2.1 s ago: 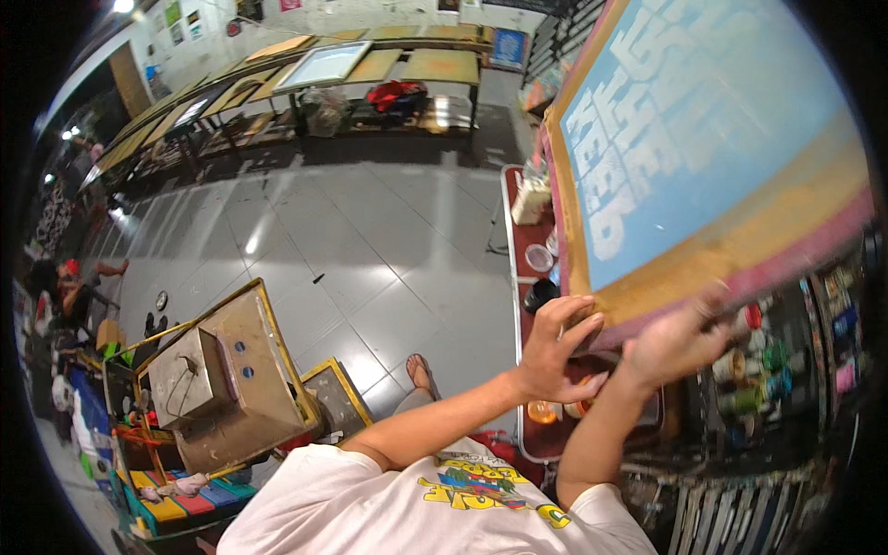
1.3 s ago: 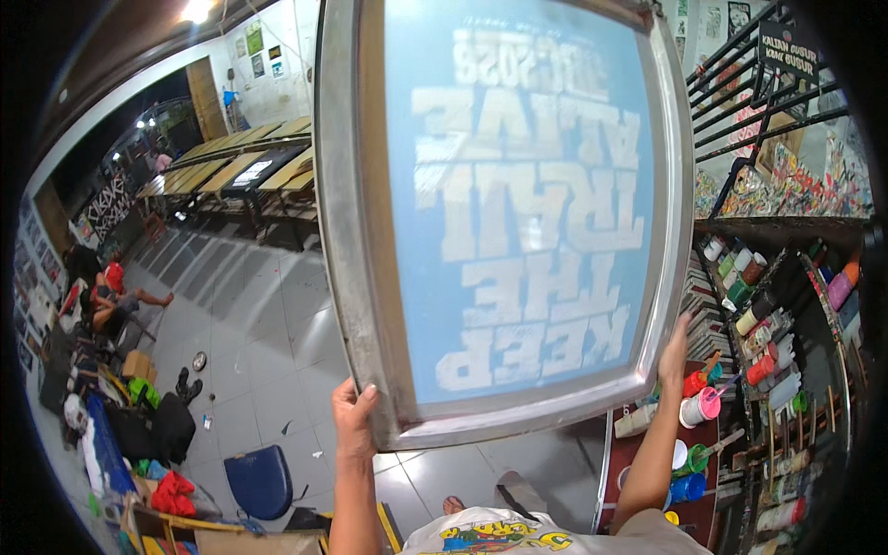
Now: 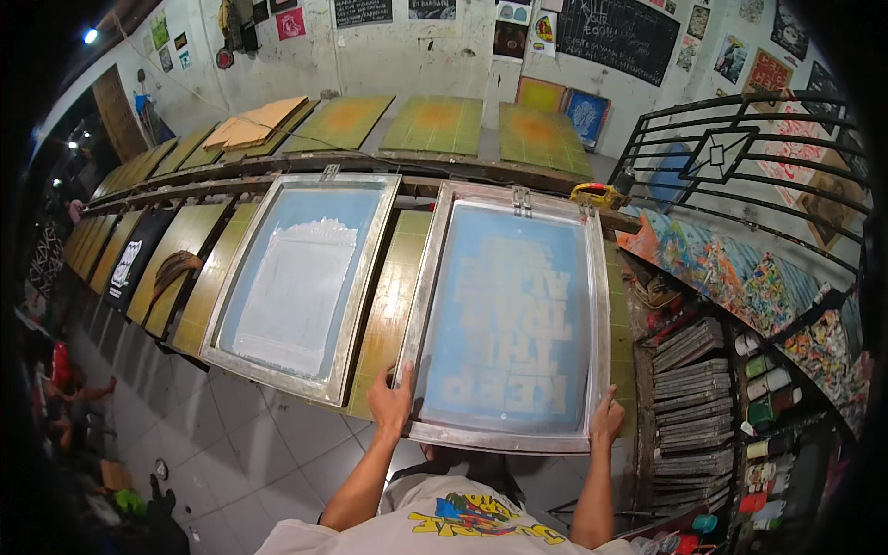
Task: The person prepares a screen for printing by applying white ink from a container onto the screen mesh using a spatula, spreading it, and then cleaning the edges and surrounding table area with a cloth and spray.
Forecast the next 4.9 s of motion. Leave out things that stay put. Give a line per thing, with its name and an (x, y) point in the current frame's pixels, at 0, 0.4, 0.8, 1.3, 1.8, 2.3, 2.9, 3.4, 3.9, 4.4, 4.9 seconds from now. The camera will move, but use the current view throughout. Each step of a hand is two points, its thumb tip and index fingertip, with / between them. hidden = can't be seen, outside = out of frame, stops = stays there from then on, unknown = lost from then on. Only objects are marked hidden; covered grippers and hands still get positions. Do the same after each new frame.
blue printing screen with lettering: (511, 316) (499, 308) (476, 317) (476, 317) (476, 317) (476, 317) (476, 317) (476, 317) (476, 317) hidden hidden
blue printing screen with large white ink area: (301, 282) (301, 282) (301, 282) (301, 282) (301, 282) (293, 278) (290, 291) (298, 436) (312, 499) outside hidden
left hand: (409, 366)/(394, 366) (414, 354)/(396, 358) (324, 463)/(315, 465) (327, 518)/(345, 525) (194, 336)/(200, 335) (211, 299)/(218, 311) (204, 287)/(212, 308) (275, 280)/(281, 303) (349, 325)/(330, 327) outside unknown
right hand: (612, 384)/(603, 414) (604, 372)/(601, 387) (593, 416)/(597, 412) (431, 490)/(437, 496) (356, 359)/(378, 347) (357, 323)/(381, 342) (337, 415)/(353, 426) (253, 529)/(273, 532) (240, 538)/(263, 535) outside unknown

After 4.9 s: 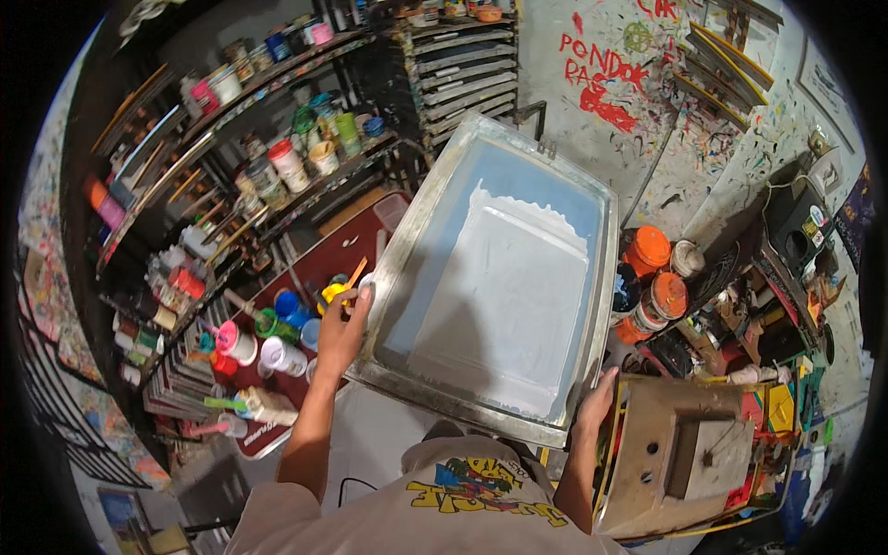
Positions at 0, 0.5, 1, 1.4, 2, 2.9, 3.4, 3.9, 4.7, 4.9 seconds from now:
blue printing screen with large white ink area: (493, 284) (506, 222) (524, 186) (516, 173) (513, 174) (500, 156) (490, 158) (495, 163) stops
blue printing screen with small white ink patch: (462, 39) (462, 39) (462, 39) (462, 39) (462, 39) (462, 39) (462, 39) (462, 39) (475, 48) (496, 49)
left hand: (366, 295)/(360, 299) (414, 215)/(410, 225) (461, 228)/(458, 238) (474, 223)/(471, 234) (472, 233)/(479, 247) (461, 200)/(470, 216) (448, 195)/(452, 204) (417, 158)/(425, 170) (434, 65)/(419, 75) (461, 75)/(445, 83)
right hand: (614, 370)/(602, 371) (609, 292)/(596, 308) (613, 197)/(615, 218) (595, 182)/(595, 200) (580, 176)/(583, 188) (553, 159)/(557, 165) (534, 147)/(541, 154) (533, 100)/(535, 106) (534, 46)/(533, 55) (571, 59)/(567, 68)

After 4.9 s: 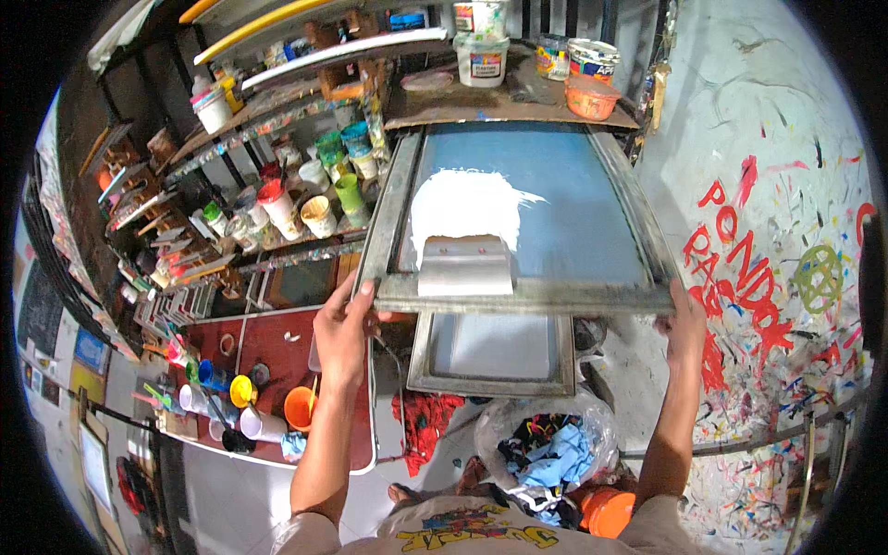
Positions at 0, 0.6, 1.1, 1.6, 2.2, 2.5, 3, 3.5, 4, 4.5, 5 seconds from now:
blue printing screen with small white ink patch: (520, 211) (492, 273) (509, 254) stops
white plastic ink container: (259, 425) (259, 425) (259, 425) (258, 428) (227, 436) (227, 419) (263, 360) (264, 286) (279, 258) (279, 343) (274, 351)
long metal spatula: (253, 415) (253, 415) (253, 415) (255, 417) (238, 432) (171, 439) (269, 396) (428, 278) (555, 245) (570, 274) (525, 232)
left hand: (369, 283)/(363, 270) (366, 399)/(358, 369) (267, 462)/(254, 465) (285, 431)/(261, 426) (248, 440)/(216, 431) (258, 430)/(206, 400) (300, 390)/(235, 339) (309, 324)/(256, 272) (331, 289)/(279, 249) (359, 348)/(308, 316) (344, 339)/(277, 334)
right hand: (679, 281)/(665, 289) (722, 361)/(695, 351) (622, 418)/(620, 413) (371, 479)/(383, 474) (228, 493)/(212, 460) (264, 457)/(280, 423) (426, 415)/(357, 363) (615, 305)/(574, 266) (640, 301)/(633, 270) (634, 328)/(625, 303) (602, 266)/(593, 246)

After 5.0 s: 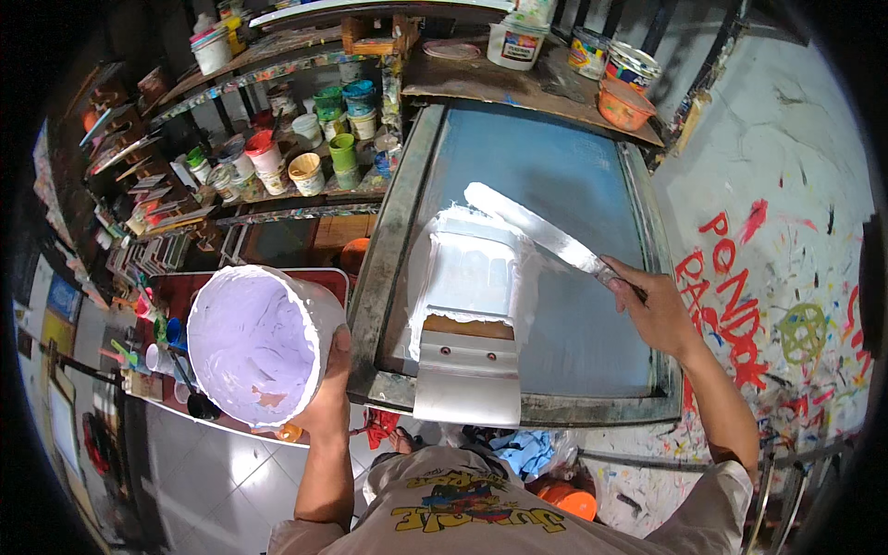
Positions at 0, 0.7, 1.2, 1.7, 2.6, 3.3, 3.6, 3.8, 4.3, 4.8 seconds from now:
white plastic ink container: (264, 344) (265, 353) (260, 339) (268, 326) (393, 200) (335, 197) (305, 191) (349, 159) (605, 168) (651, 256)
long metal spatula: (548, 237) (491, 199) (510, 222) (562, 266) (569, 211) (538, 249) (592, 218) (617, 230) (719, 276) (762, 296)
left hand: (340, 330)/(264, 316) (325, 332)/(269, 330) (316, 324)/(254, 328) (324, 319)/(263, 312) (401, 256)/(330, 180) (381, 240)/(302, 181) (359, 214)/(300, 163) (392, 173)/(344, 134) (631, 212)/(595, 146) (649, 303)/(633, 227)
right hand: (616, 286)/(609, 262) (557, 194)/(542, 185) (574, 209)/(557, 198) (627, 264)/(615, 258) (663, 264)/(641, 229) (683, 325)/(666, 289) (687, 309)/(681, 275) (683, 313)/(681, 282) (727, 347)/(730, 327) (751, 376)/(754, 357)

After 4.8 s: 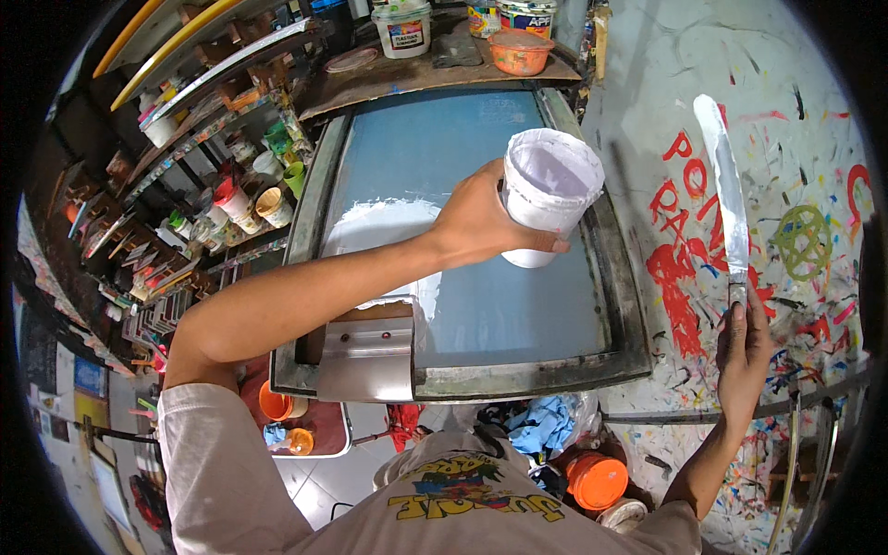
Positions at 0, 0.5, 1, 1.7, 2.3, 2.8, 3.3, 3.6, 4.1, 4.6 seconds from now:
long metal spatula: (730, 208) (724, 163) (673, 160) (685, 120) (679, 122) (677, 143) (637, 198) (638, 231) (639, 254) (695, 235)
small aluminium squeegee: (368, 352) (377, 354) (349, 232) (484, 38) (490, 43) (522, 49) (515, 28) (516, 56) (519, 69) (493, 34)
left hand: (564, 247)/(537, 171) (377, 414)/(366, 349) (332, 251)/(314, 220) (435, 10)/(461, 16) (443, 14)/(467, 25) (487, 15)/(503, 31) (477, 2)/(494, 20) (490, 35)/(495, 47) (499, 55)/(498, 56) (467, 28)/(473, 30)
right hand: (740, 308)/(742, 284) (734, 310)/(736, 276) (690, 321)/(693, 270) (738, 250)/(744, 219) (738, 244)/(742, 214) (730, 247)/(734, 221) (708, 291)/(716, 254) (708, 322)/(710, 293) (710, 362)/(712, 327) (718, 383)/(735, 344)

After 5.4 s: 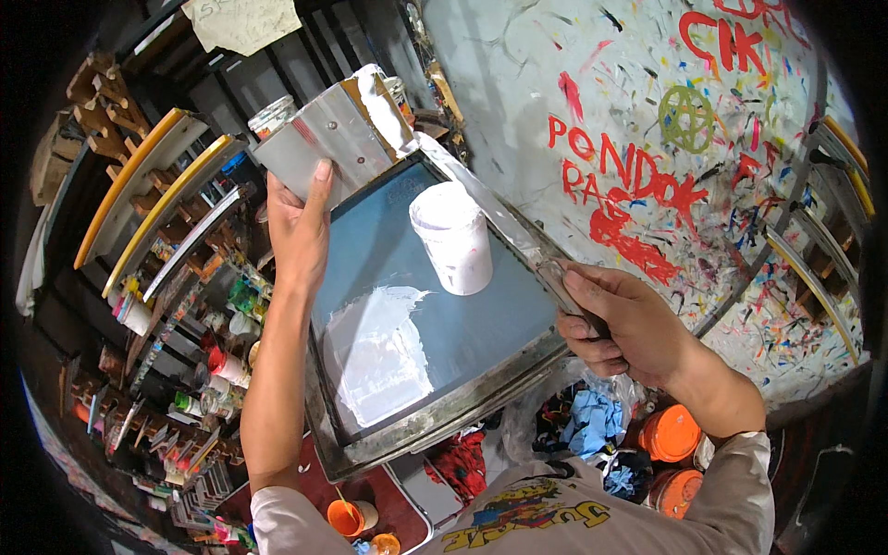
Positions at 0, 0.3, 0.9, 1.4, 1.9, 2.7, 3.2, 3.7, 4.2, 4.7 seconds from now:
long metal spatula: (502, 222) (504, 225) (499, 217) (494, 224) (498, 134) (510, 212) (506, 219) (505, 217) (493, 233) (521, 205)
small aluminium squeegee: (337, 139) (340, 140) (342, 143) (342, 142) (360, 159) (319, 198) (325, 189) (332, 184) (339, 173) (345, 161)
left hand: (322, 167)/(307, 143) (326, 166)/(309, 144) (332, 171)/(310, 149) (341, 170)/(313, 152) (357, 184)/(327, 160) (302, 180)/(278, 179) (292, 171)/(283, 177) (301, 163)/(290, 170) (319, 146)/(314, 155) (332, 158)/(319, 152)
right hand: (574, 267)/(550, 292) (569, 269)/(551, 294) (564, 269)/(545, 292) (551, 270)/(535, 295) (589, 219)/(558, 252) (602, 276)/(582, 257) (597, 284)/(575, 268) (595, 284)/(571, 266) (583, 299)/(561, 279) (616, 284)/(591, 268)

